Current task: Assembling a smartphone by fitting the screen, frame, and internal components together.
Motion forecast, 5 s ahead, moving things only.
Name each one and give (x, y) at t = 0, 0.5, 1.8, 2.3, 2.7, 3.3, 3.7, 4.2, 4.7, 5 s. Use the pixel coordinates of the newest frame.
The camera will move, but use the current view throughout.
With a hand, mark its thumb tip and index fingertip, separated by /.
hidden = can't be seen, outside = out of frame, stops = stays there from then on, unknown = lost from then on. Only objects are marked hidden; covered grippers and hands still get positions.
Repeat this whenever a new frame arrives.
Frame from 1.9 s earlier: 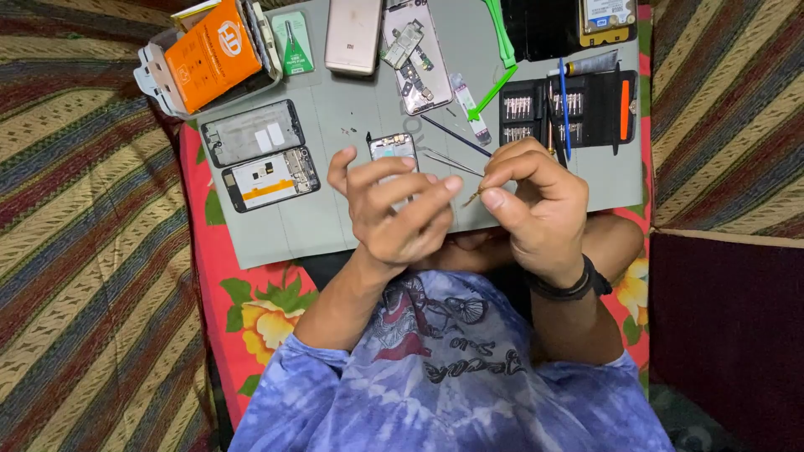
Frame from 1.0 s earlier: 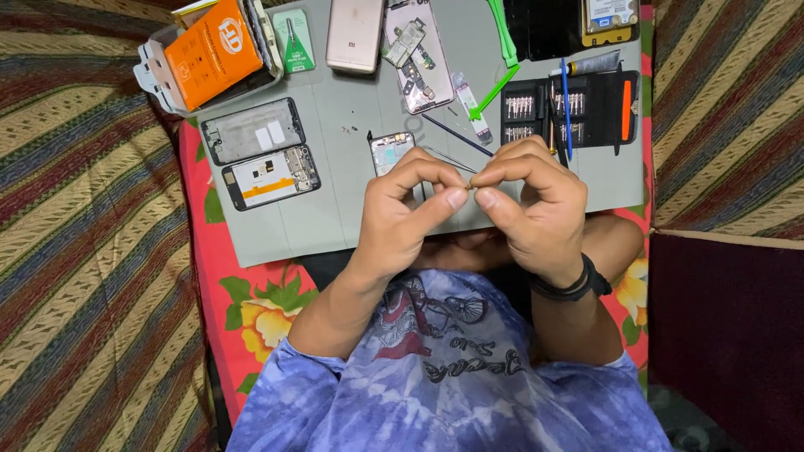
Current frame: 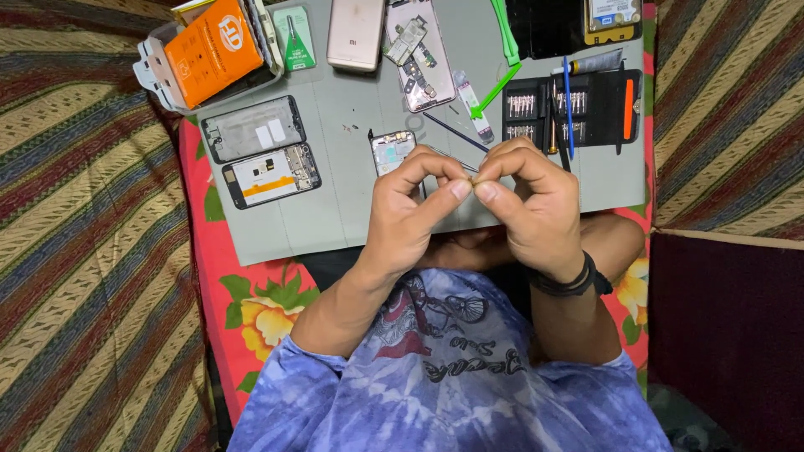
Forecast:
open smartphone frame with black ribbon cable: (394, 158) (394, 158) (387, 184) (394, 181) (421, 169) (424, 169) (440, 158) (444, 157) (440, 162) (440, 164)
tiny gold and black flex cable: (472, 181) (461, 165) hidden hidden (455, 161) (478, 165) (448, 185) (437, 189) stops
left hand: (470, 184)/(469, 179) (450, 168)/(454, 163) (380, 188)/(359, 162) (387, 185)/(366, 154) (416, 182)/(369, 126) (404, 167)/(410, 143) (412, 171)/(413, 143) (414, 173)/(416, 144) stops
right hand: (478, 184)/(479, 184) (473, 179)/(477, 165) (419, 187)/(415, 188) (430, 180)/(431, 179) (455, 177)/(461, 169) (478, 140)/(480, 137) (460, 179)/(455, 177) (447, 184)/(446, 186) (446, 197)/(450, 192) (452, 200)/(456, 192)

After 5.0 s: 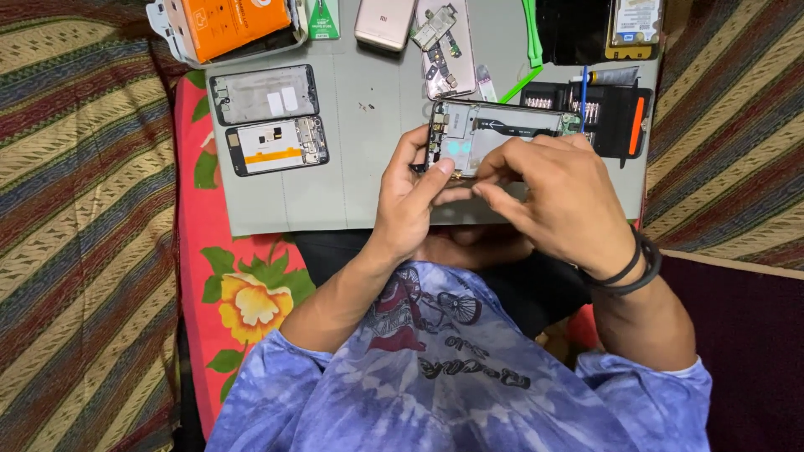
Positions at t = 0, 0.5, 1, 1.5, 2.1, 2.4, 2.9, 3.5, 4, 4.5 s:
right hand: (482, 187)/(488, 179) (494, 181)/(497, 173) (486, 181)/(488, 180) (485, 178)/(477, 180) (481, 182)/(474, 176) (483, 182)/(479, 177) (493, 181)/(490, 179) (494, 194)/(493, 179) stops

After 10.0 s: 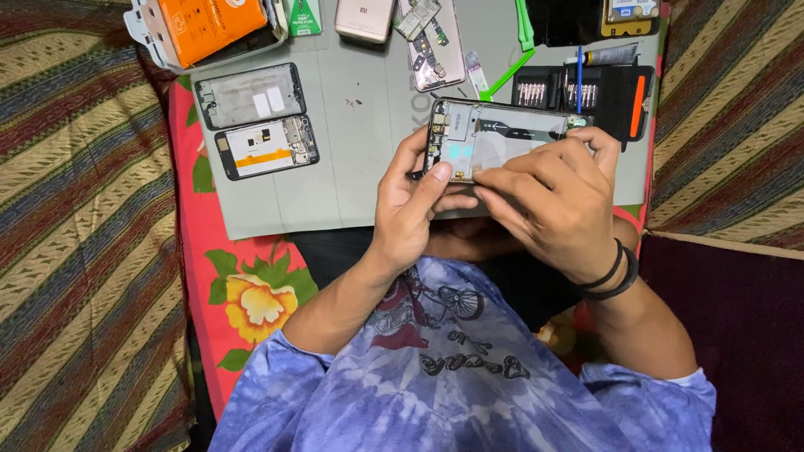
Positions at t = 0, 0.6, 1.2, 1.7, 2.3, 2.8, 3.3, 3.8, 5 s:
open smartphone frame with black ribbon cable: (505, 146) (504, 145) (505, 146) (498, 148) (493, 169) (486, 176) (483, 195) (488, 202) (486, 203)
tiny gold and black flex cable: (460, 176) (459, 177) (460, 175) (457, 167) (458, 160) (457, 140) (461, 153) (471, 160) (469, 162)
left hand: (441, 170)/(439, 125) (442, 169)/(440, 125) (455, 190)/(441, 126) (455, 181)/(462, 163) (456, 172)/(453, 116) (443, 166)/(441, 133) (448, 178)/(445, 146) (452, 197)/(452, 153) (449, 199)/(452, 155)
right hand: (475, 190)/(481, 173) (476, 189)/(477, 175) (477, 192)/(473, 176) (472, 185)/(471, 169) (526, 173)/(537, 120) (497, 198)/(521, 169) (484, 233)/(511, 205) (490, 236)/(516, 212) (486, 237)/(510, 208)

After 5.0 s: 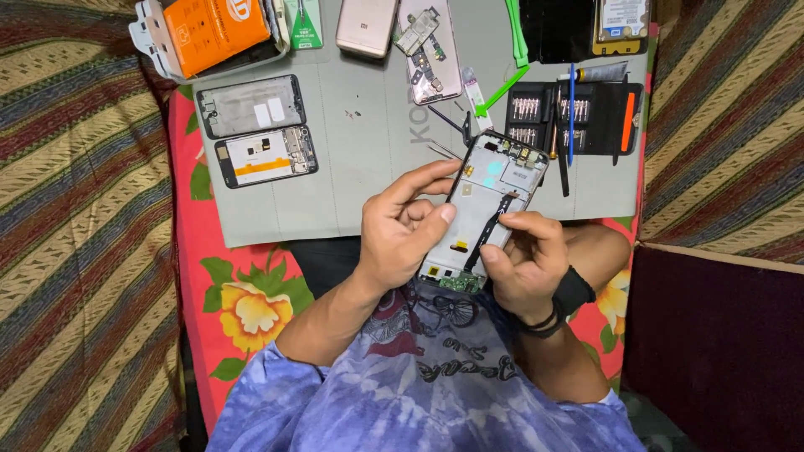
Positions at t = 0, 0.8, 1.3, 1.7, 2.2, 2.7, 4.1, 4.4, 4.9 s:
open smartphone frame with black ribbon cable: (484, 212) (489, 212) (425, 189) (391, 175) (391, 177) (400, 180) (496, 218) stops
tiny gold and black flex cable: (467, 172) (471, 171) (402, 147) (361, 144) (361, 146) (371, 148) (469, 182) stops
blue plastic spudger: (572, 114) (572, 114) (572, 114) (572, 114) (572, 114) (567, 93) (578, 244) stops
left hand: (448, 208)/(451, 165) (451, 207)/(454, 166) (397, 181)/(391, 144) (362, 174)/(350, 143) (363, 175)/(351, 144) (371, 177)/(360, 146) (459, 227)/(460, 168) stops
right hand: (484, 246)/(508, 217) (493, 241)/(518, 215) (492, 185)/(508, 166) (456, 165)/(463, 155) (480, 146)/(484, 141) (549, 120)/(555, 118) (551, 229)/(550, 224) (544, 228)/(552, 223) (543, 227)/(555, 221)

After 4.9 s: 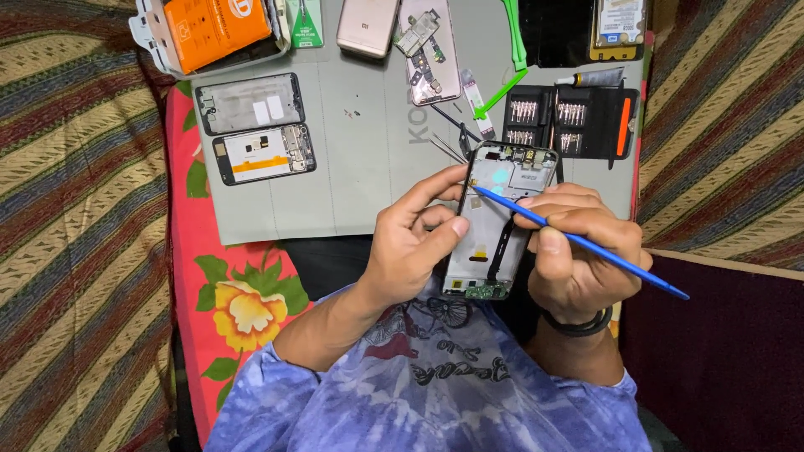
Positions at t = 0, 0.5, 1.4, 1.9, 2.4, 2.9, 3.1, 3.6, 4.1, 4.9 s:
right hand: (544, 229)/(556, 224) (537, 229)/(549, 223) (552, 219)/(557, 217) (556, 217)/(561, 217) (554, 222)/(562, 221) (565, 234)/(570, 230) (567, 236)/(584, 228) stops

